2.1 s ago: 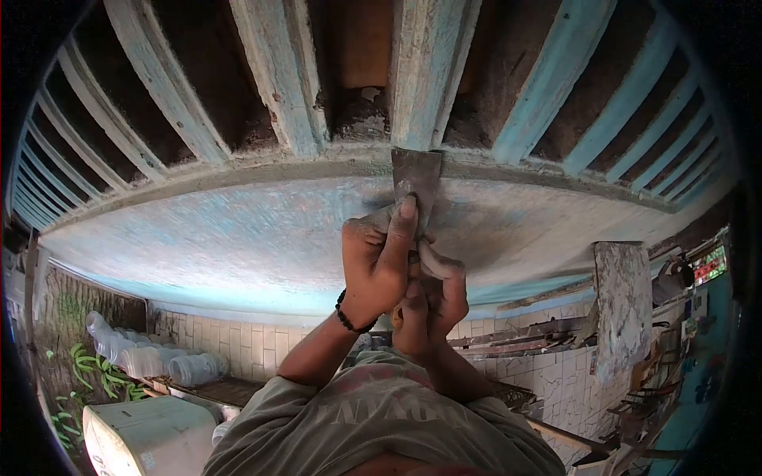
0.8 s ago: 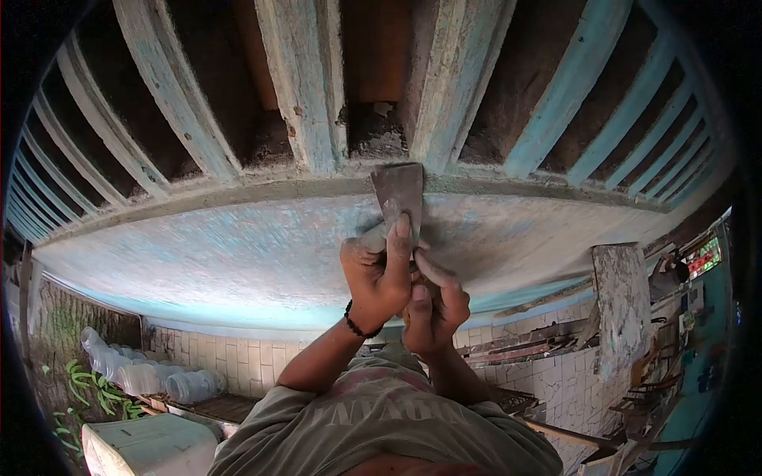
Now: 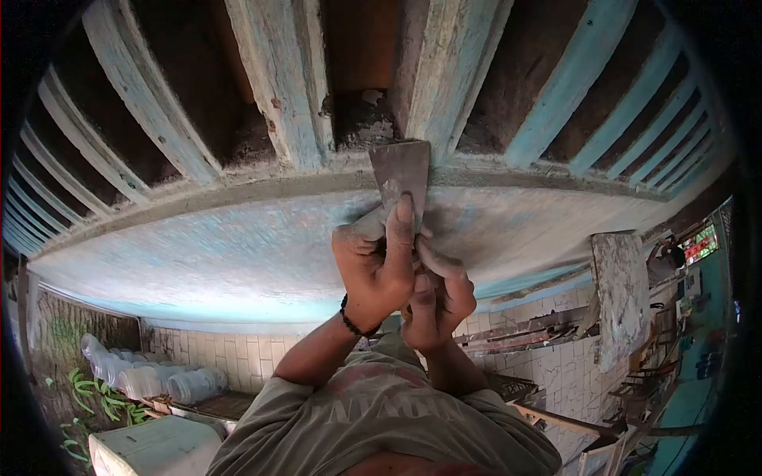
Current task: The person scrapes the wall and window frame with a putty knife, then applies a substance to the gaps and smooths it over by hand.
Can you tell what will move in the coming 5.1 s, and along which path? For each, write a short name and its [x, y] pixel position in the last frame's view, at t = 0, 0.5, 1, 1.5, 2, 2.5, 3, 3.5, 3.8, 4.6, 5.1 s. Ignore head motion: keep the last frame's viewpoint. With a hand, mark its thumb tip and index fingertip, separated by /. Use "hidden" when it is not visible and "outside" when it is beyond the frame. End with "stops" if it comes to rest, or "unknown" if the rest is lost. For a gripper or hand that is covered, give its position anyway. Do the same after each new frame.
putty knife with yellow handle: [411, 226] [416, 227] [409, 223] [418, 223] [445, 213] [462, 224] [467, 208] [448, 225] [442, 224] [457, 216] [475, 203]
left hand: [403, 209]/[419, 237] [409, 207]/[424, 234] [404, 201]/[418, 231] [411, 202]/[423, 238] [446, 183]/[452, 226] [464, 199]/[467, 228] [469, 184]/[479, 217] [447, 195]/[456, 234] [443, 190]/[455, 234] [457, 186]/[469, 225] [472, 160]/[490, 208]
right hand: [422, 278]/[419, 243] [427, 275]/[427, 238] [422, 275]/[419, 244] [429, 271]/[428, 235] [457, 264]/[457, 227] [464, 273]/[469, 238] [468, 268]/[476, 230] [452, 273]/[461, 236] [441, 272]/[449, 237] [463, 268]/[471, 230] [479, 271]/[482, 220]

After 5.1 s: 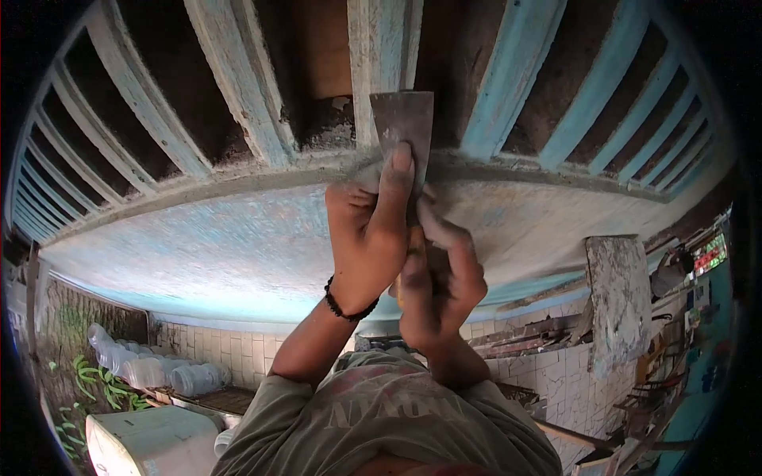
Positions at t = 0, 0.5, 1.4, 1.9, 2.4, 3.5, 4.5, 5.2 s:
putty knife with yellow handle: [411, 190] [422, 168] [436, 124] [443, 122] [412, 162] [424, 105] [442, 61] [446, 45]
left hand: [401, 150]/[428, 195] [409, 120]/[434, 174] [418, 56]/[450, 128] [438, 56]/[464, 136] [410, 118]/[401, 157] [422, 60]/[406, 101] [439, 8]/[408, 63] outside/[402, 40]
right hand: [419, 255]/[423, 207] [427, 262]/[440, 184] [426, 237]/[446, 166] [439, 223]/[461, 152] [416, 229]/[436, 154] [434, 172]/[452, 105] [458, 138]/[465, 65] [465, 119]/[466, 43]

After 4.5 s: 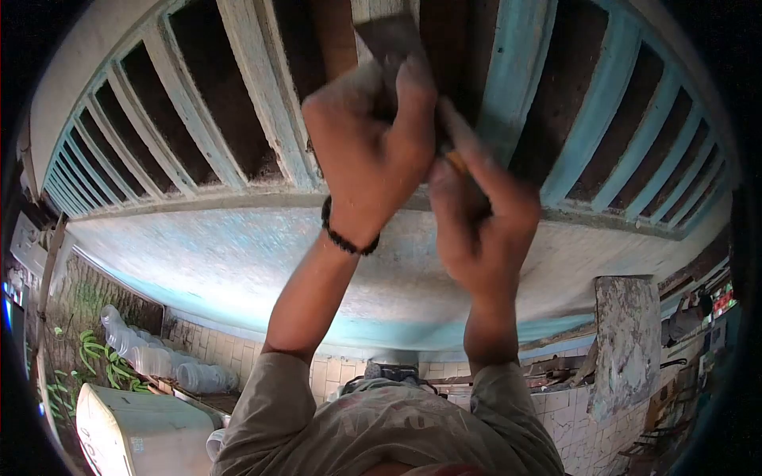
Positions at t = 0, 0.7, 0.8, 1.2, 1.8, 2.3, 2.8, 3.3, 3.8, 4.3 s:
putty knife with yellow handle: [426, 111] [426, 98] [431, 81] [392, 127] [389, 76] [393, 65] [365, 45] [327, 45] [310, 44] [330, 61]
left hand: [421, 67]/[402, 112] [411, 53]/[397, 93] [413, 33]/[401, 78] [371, 69]/[379, 119] [379, 8]/[409, 61] outside/[407, 52] outside/[407, 10] outside outside outside/[390, 4]
right hand: [439, 175]/[445, 113] [441, 159]/[441, 96] [438, 147]/[444, 80] [399, 192]/[408, 124] [374, 159]/[403, 59] [356, 129]/[418, 25] [308, 138]/[380, 28] [283, 140]/[295, 92] [262, 131]/[264, 111] [276, 143]/[281, 123]

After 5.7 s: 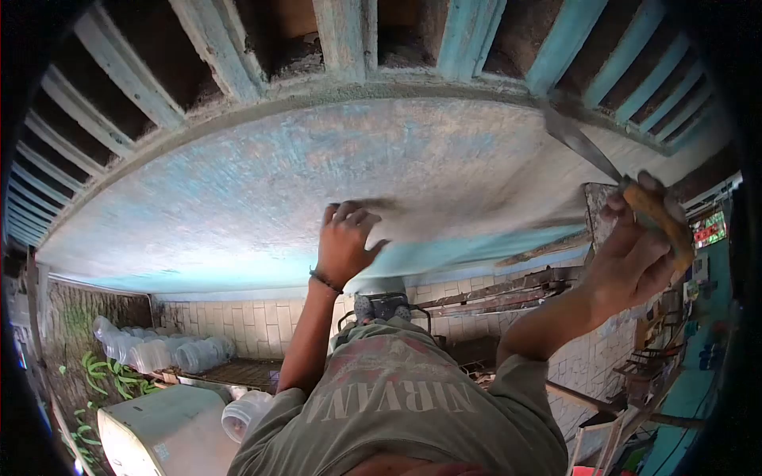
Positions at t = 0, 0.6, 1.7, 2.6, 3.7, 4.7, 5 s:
putty knife with yellow handle: [619, 181] [512, 46] [404, 20] [337, 33] [306, 31] [307, 35] [310, 36]
left hand: [379, 233]/[379, 222] [324, 223]/[309, 189] [329, 235]/[321, 208] [328, 234]/[321, 211] [299, 208]/[275, 169] [298, 209]/[280, 176] unknown
right hand: [662, 233]/[661, 190] [569, 32]/outside [387, 58]/[398, 24] [332, 65]/[337, 29] [298, 68]/[299, 40] [293, 68]/[301, 50] [301, 67]/[307, 54]

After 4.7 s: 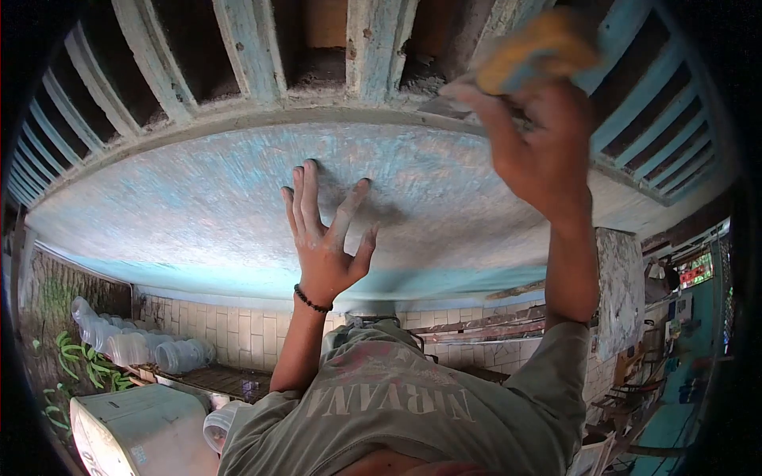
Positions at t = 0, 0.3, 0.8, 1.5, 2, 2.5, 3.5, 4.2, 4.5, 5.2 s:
putty knife with yellow handle: [494, 74] [491, 74] [495, 77] [492, 79] [494, 65] [494, 65] [489, 65] [502, 75] [481, 70] [507, 87]
right hand: [471, 95]/[482, 83] [474, 97]/[481, 88] [470, 98]/[484, 78] [459, 104]/[472, 84] [447, 96]/[459, 77] [450, 99]/[463, 78] [447, 92]/[446, 77] [455, 85]/[456, 72] [460, 96]/[464, 90] [458, 99]/[463, 75]

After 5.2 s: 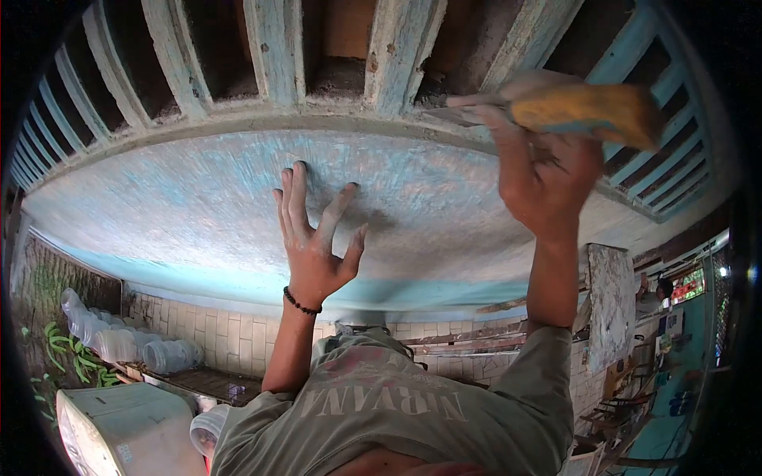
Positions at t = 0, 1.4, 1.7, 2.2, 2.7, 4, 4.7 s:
putty knife with yellow handle: [518, 109] [477, 95] [463, 93] [484, 104] [521, 122] [424, 67] [367, 53]
right hand: [472, 118]/[478, 96] [443, 121]/[452, 97] [434, 126]/[447, 106] [452, 128]/[460, 104] [493, 134]/[501, 117] [384, 119]/[407, 104] [346, 107]/[356, 79]

